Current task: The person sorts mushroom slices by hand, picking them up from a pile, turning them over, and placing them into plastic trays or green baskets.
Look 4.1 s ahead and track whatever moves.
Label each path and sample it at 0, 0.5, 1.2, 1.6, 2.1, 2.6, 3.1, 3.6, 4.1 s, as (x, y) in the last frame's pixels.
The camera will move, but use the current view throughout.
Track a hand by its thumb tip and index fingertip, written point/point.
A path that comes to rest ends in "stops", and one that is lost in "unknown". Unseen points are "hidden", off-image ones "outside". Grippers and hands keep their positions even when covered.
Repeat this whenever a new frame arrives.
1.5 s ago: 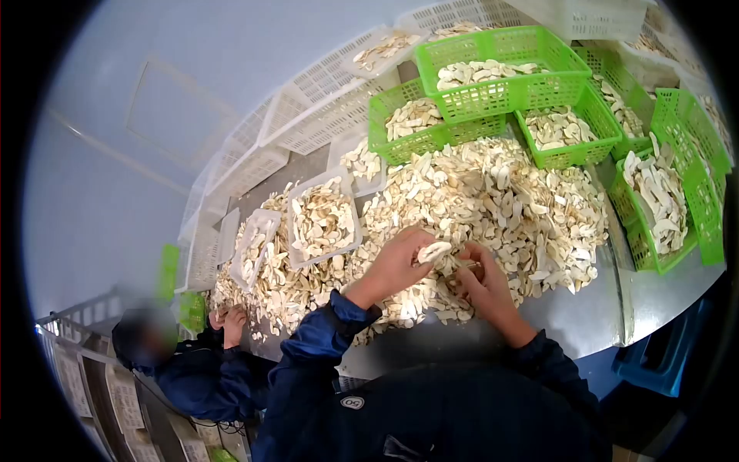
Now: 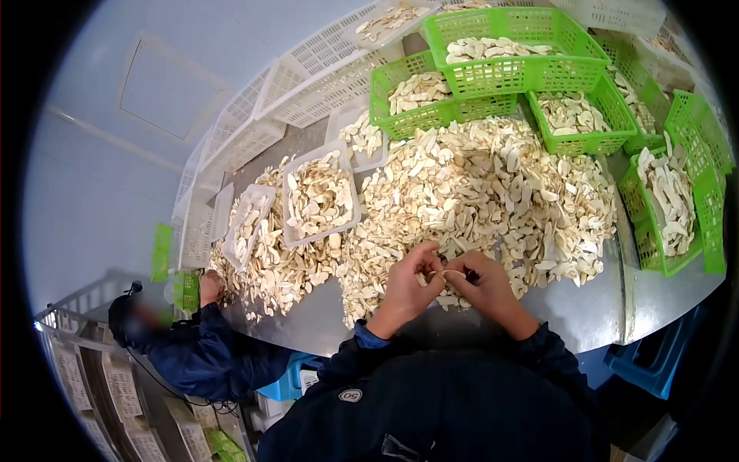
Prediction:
long curved pale mushroom slice: (447, 273) (447, 270) (487, 249) hidden hidden hidden hidden hidden hidden
short rounded pale mushroom slice: hidden hidden hidden hidden (439, 228) (464, 249) (460, 254) (464, 255) hidden
left hand: (438, 276)/(438, 246) (441, 278)/(435, 241) (431, 261)/(433, 243) (438, 227)/(441, 218) (429, 238)/(428, 224) (451, 262)/(449, 247) (447, 272)/(443, 243) (446, 272)/(443, 243) (437, 276)/(439, 269)
right hand: (450, 276)/(451, 270) (450, 272)/(450, 270) (473, 249)/(469, 243) (471, 251)/(460, 252) (466, 255)/(464, 237) (461, 256)/(461, 246) (455, 264)/(453, 246) (456, 264)/(451, 253) (501, 233)/(496, 233)

